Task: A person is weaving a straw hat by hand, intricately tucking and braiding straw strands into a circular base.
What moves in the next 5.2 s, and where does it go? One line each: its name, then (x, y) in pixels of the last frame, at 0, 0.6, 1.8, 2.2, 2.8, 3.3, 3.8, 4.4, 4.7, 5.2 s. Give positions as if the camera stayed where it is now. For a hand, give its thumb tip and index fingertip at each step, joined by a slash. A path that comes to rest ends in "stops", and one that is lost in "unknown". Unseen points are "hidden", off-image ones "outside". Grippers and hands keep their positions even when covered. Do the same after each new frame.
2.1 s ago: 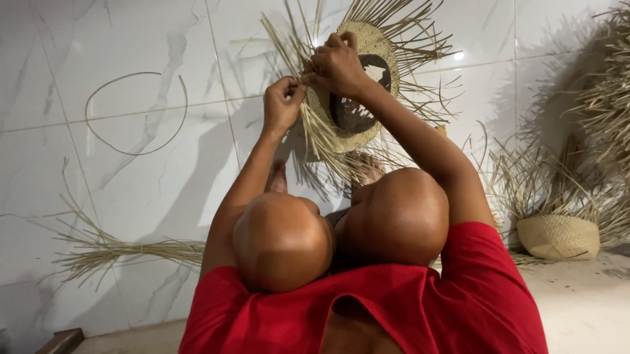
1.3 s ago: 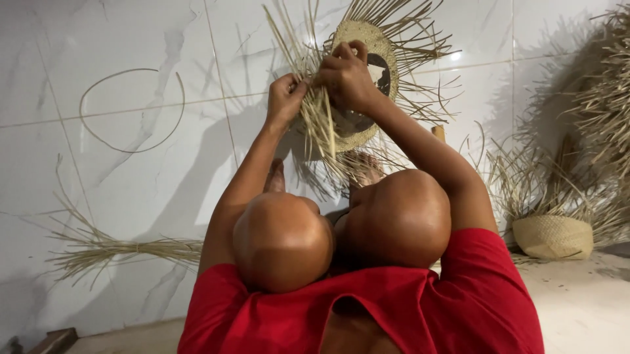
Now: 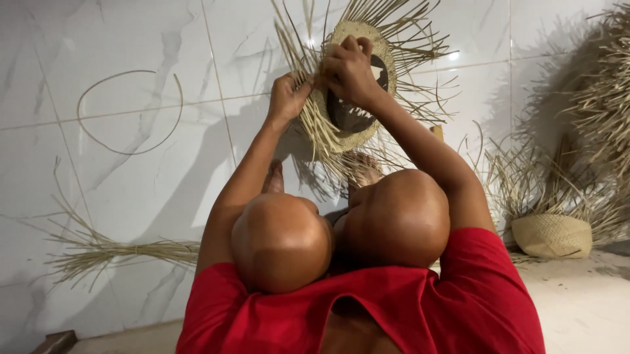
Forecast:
left hand: (313, 81)/(305, 91) (316, 78)/(312, 82) (324, 80)/(320, 79) (328, 81)/(314, 82) (323, 73)/(316, 84) (267, 95)/(268, 78) (294, 92)/(293, 87) (292, 88)/(292, 86) (292, 90)/(290, 88) (295, 85)/(289, 82)
right hand: (315, 75)/(328, 80) (315, 79)/(324, 80) (318, 68)/(329, 68) (330, 74)/(331, 78) (323, 77)/(325, 81) (256, 105)/(255, 102) (334, 70)/(328, 55) (302, 85)/(309, 75) (294, 81)/(306, 75) (295, 76)/(306, 72)

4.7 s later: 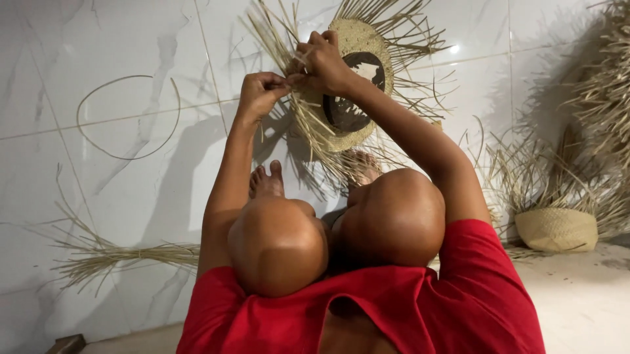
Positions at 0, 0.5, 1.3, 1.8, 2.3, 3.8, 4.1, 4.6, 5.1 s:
left hand: (287, 91)/(285, 90) (290, 87)/(284, 84) (294, 90)/(292, 83) (291, 84)/(293, 82) (294, 83)/(295, 82) (307, 85)/(306, 81) (308, 82)/(305, 80) (310, 80)/(308, 81) (313, 80)/(310, 78)
right hand: (288, 83)/(301, 77) (290, 78)/(301, 74) (286, 70)/(294, 65) (293, 81)/(296, 82) (294, 78)/(300, 78) (304, 71)/(312, 69) (309, 82)/(308, 79) (310, 79)/(313, 81) (314, 71)/(319, 76)

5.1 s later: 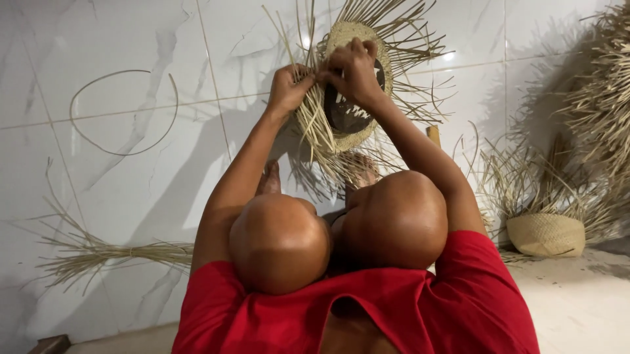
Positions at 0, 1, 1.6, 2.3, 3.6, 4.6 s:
partly woven straw hat on a wooden mold: (349, 89) (349, 88) (352, 87) (351, 87) (343, 87) (336, 84)
left hand: (317, 78)/(314, 76) (317, 77)/(316, 72) (319, 77)/(317, 82) (321, 72)/(315, 75) (292, 81)/(290, 79) (293, 76)/(293, 70)
right hand: (318, 68)/(323, 73) (315, 69)/(327, 60) (319, 59)/(320, 59) (323, 73)/(328, 72) (320, 84)/(311, 70) (297, 65)/(305, 65)

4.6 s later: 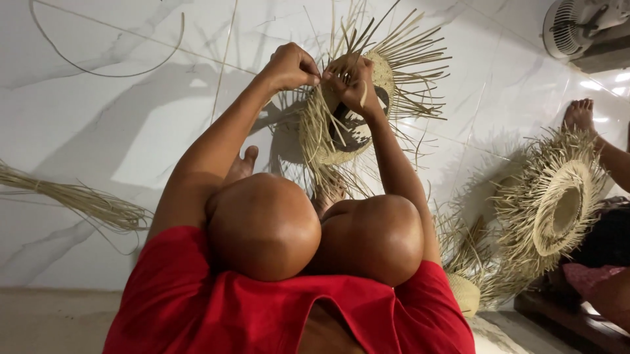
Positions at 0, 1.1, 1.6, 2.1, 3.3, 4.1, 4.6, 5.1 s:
left hand: (315, 83)/(318, 78) (317, 76)/(317, 72) (320, 78)/(322, 74) (325, 79)/(325, 74) (332, 79)/(325, 80) (337, 76)/(328, 83) (340, 79)/(335, 82) (343, 77)/(336, 80)
right hand: (325, 75)/(332, 79) (322, 70)/(340, 76) (329, 73)/(340, 76) (330, 73)/(337, 75) (339, 73)/(347, 76) (340, 88)/(344, 84) (344, 84)/(349, 82) (351, 68)/(356, 69)

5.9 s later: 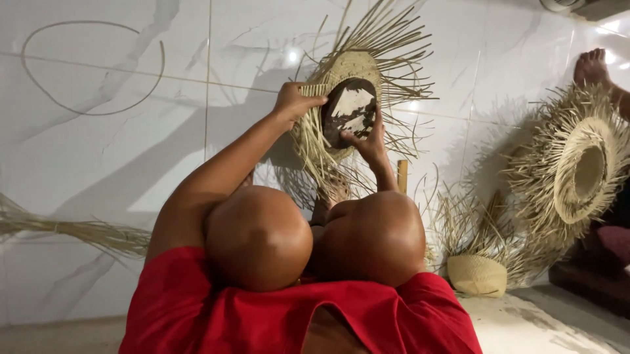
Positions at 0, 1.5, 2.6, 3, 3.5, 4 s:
single straw strand: hidden hidden (369, 159) (294, 134) (329, 145) (339, 144)
left hand: (329, 97)/(315, 89) (262, 73)/(282, 93) (339, 147)/(335, 147) (264, 134)/(264, 136) (335, 172)/(329, 160) (295, 143)/(294, 141)
right hand: (339, 130)/(376, 101) (406, 143)/(409, 136) (399, 167)/(401, 168) (462, 134)/(464, 137) (336, 145)/(334, 150) (390, 149)/(388, 153)

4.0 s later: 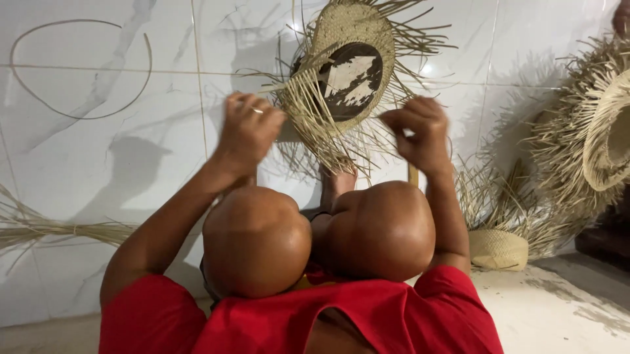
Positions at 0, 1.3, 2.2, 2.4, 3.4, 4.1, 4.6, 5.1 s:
single straw strand: (330, 115) (269, 78) (282, 71) (285, 71) (296, 67) hidden hidden hidden
left hand: (281, 118)/(280, 116) (235, 81)/(236, 83) (279, 82)/(279, 71) (280, 76)/(281, 69) (283, 73)/(283, 72) (283, 74)/(286, 68) (286, 73)/(287, 69) (288, 71)/(289, 69)
right hand: (388, 116)/(385, 121) (310, 81)/(309, 80) (304, 69)/(306, 71) (315, 62)/(319, 65) (317, 65)/(318, 64) (281, 64)/(285, 64) (290, 57)/(291, 51) (288, 70)/(289, 63)

